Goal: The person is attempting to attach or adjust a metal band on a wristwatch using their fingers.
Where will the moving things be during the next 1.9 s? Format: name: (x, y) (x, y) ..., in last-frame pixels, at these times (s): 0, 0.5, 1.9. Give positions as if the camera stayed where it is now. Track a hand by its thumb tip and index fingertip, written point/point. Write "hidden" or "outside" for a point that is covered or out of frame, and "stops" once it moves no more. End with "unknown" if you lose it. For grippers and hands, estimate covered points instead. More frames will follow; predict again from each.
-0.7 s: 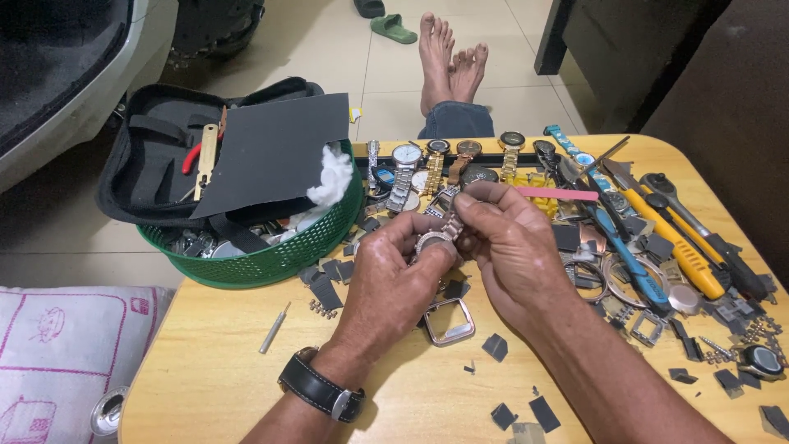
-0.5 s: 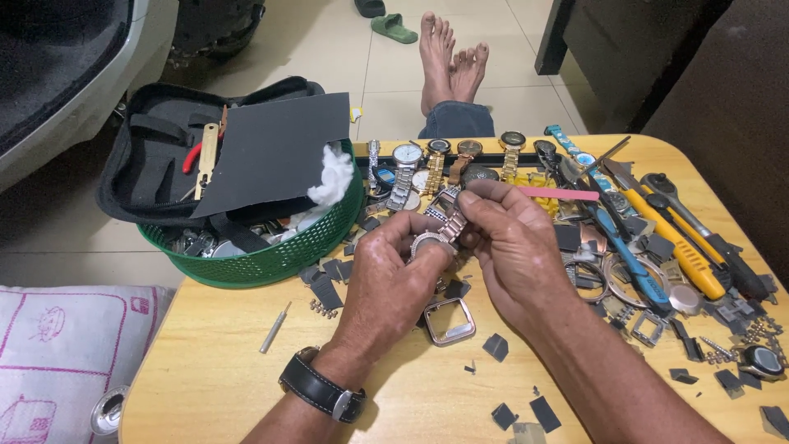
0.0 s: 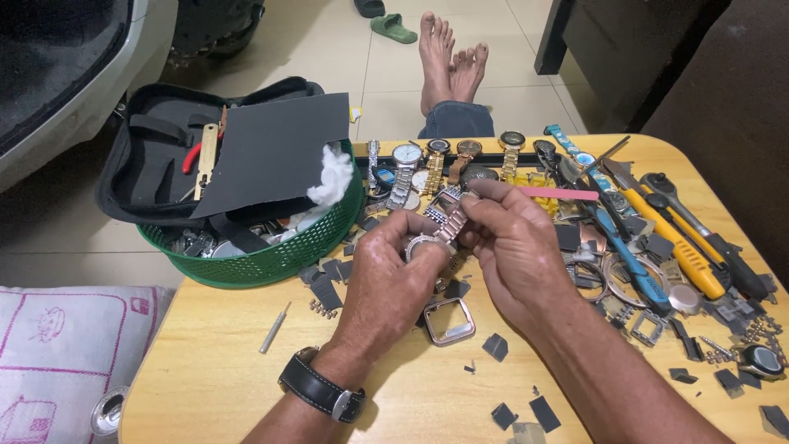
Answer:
rose-gold wristwatch with metal link band: (436, 241) (439, 243) (400, 227)
left hand: (437, 250)/(446, 237) (438, 259)/(448, 244) (404, 228)/(412, 217)

